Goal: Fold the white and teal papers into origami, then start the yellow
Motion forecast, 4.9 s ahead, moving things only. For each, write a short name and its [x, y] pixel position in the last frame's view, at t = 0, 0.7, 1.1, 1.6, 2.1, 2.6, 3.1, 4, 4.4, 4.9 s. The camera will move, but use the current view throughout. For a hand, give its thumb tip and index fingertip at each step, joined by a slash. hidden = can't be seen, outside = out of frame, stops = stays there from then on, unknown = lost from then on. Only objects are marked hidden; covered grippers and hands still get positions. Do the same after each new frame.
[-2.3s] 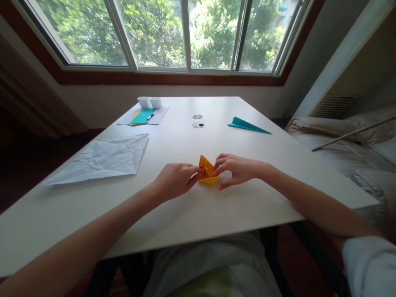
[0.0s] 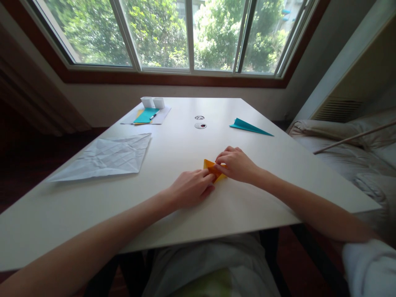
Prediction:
yellow origami boat: [214, 171] [213, 151] [211, 153] [209, 157] [206, 166] [210, 162] [211, 160] [213, 167] [211, 166] [210, 161]
left hand: [212, 187]/[216, 180] [207, 161]/[208, 155] [207, 161]/[208, 154] [208, 162]/[208, 157] [208, 167]/[207, 163] [211, 168]/[208, 170] [209, 166]/[205, 169] [210, 168]/[207, 173] [209, 166]/[206, 170] [208, 173]/[205, 163]
right hand: [215, 165]/[218, 169] [218, 148]/[213, 151] [216, 150]/[210, 154] [212, 156]/[207, 160] [211, 156]/[208, 154] [210, 162]/[207, 160] [212, 160]/[210, 156] [215, 153]/[218, 157] [216, 151]/[214, 154] [220, 149]/[220, 147]

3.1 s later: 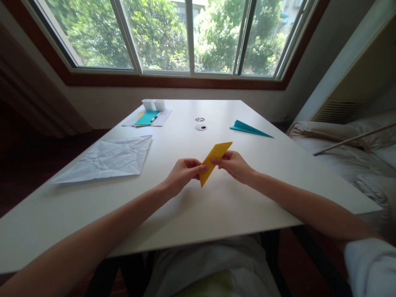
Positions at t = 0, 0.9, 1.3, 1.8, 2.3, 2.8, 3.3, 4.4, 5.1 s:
yellow origami boat: [212, 162] [214, 169] [213, 168] [211, 163] [210, 171] [207, 174] [206, 174] [221, 154] [254, 133]
left hand: [210, 168]/[206, 170] [211, 170]/[209, 175] [211, 168]/[208, 172] [209, 174]/[206, 165] [198, 167]/[201, 169] [197, 169]/[199, 171] [203, 172]/[201, 166] [200, 171]/[195, 161] [195, 165]/[192, 164]
right hand: [213, 162]/[212, 158] [216, 155]/[219, 159] [217, 153]/[215, 156] [221, 151]/[221, 149] [215, 171]/[210, 155] [211, 177]/[211, 174] [209, 176]/[208, 172] [225, 149]/[223, 153] [254, 132]/[254, 132]

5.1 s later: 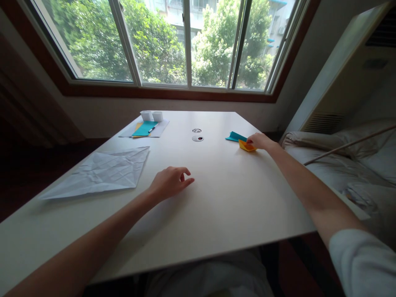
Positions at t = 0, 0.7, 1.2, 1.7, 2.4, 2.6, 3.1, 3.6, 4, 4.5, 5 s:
creased white paper square: [106, 172] [106, 172] [113, 175] [147, 179] [199, 183] [200, 185] [202, 184] [203, 183] [202, 183] [202, 177] [204, 177]
left hand: [193, 179]/[190, 177] [161, 162]/[158, 163] [131, 162]/[117, 165] unknown
right hand: [248, 145]/[248, 145] [227, 166]/[223, 167] [226, 171]/[221, 172] [222, 173]/[216, 172] [216, 200]/[208, 174] unknown

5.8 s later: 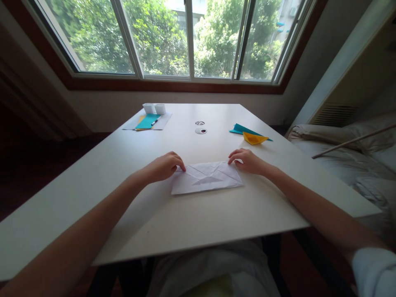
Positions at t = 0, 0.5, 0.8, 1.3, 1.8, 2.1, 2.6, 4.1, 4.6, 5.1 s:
creased white paper square: [207, 177] [209, 177] [210, 177] [210, 177] [209, 174] [206, 172] [206, 171] [208, 176] [207, 173] [206, 166]
left hand: [175, 168]/[186, 173] [208, 181]/[210, 171] [208, 183]/[210, 169] [204, 188]/[203, 168] [193, 192]/[191, 166] [188, 190]/[190, 164] [192, 173]/[189, 168] [191, 180]/[197, 170] [185, 160]/[181, 160] [187, 160]/[182, 154]
right hand: [235, 162]/[229, 166] [217, 176]/[210, 167] [215, 179]/[207, 167] [221, 184]/[217, 162] [237, 193]/[223, 159] [234, 186]/[220, 164] [229, 183]/[218, 171] [235, 163]/[228, 159] [231, 173]/[224, 165] [232, 166]/[231, 147]

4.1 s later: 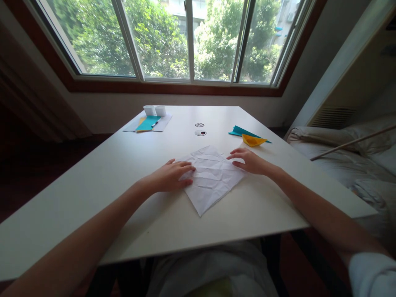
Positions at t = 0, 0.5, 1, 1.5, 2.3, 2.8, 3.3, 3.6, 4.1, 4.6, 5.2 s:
creased white paper square: [208, 177] [207, 174] [206, 168] [208, 165] [209, 178] [209, 178] [208, 178] [208, 178] [207, 176] stops
left hand: [192, 181]/[197, 171] [185, 161]/[182, 161] [188, 161]/[183, 155] [186, 162]/[186, 155] [187, 170]/[193, 173] [208, 186]/[207, 168] [198, 191]/[193, 168] [187, 192]/[186, 168] [184, 185]/[186, 166] [171, 146]/[180, 155] [181, 173]/[181, 163]
right hand: [234, 164]/[227, 160] [231, 174]/[224, 166] [232, 168]/[231, 149] [234, 161]/[232, 158] [230, 166]/[226, 169] [213, 182]/[208, 166] [220, 184]/[219, 162] [228, 182]/[227, 161] [237, 187]/[224, 173] [233, 155]/[230, 157] [232, 170]/[230, 159]

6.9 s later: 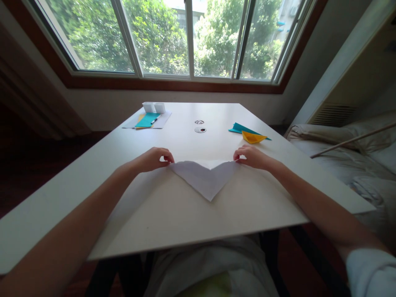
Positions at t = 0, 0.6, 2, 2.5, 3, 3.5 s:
creased white paper square: [207, 177] [207, 180] [203, 180] [205, 176] [213, 166] [210, 168]
left hand: [170, 164]/[173, 164] [200, 175]/[202, 169] [188, 188]/[182, 163] [183, 179]/[184, 153] [186, 161]/[184, 146] [197, 176]/[199, 170]
right hand: [238, 160]/[236, 161] [227, 168]/[225, 164] [229, 188]/[229, 161] [228, 170]/[220, 167] [233, 156]/[236, 135] [229, 165]/[226, 161]

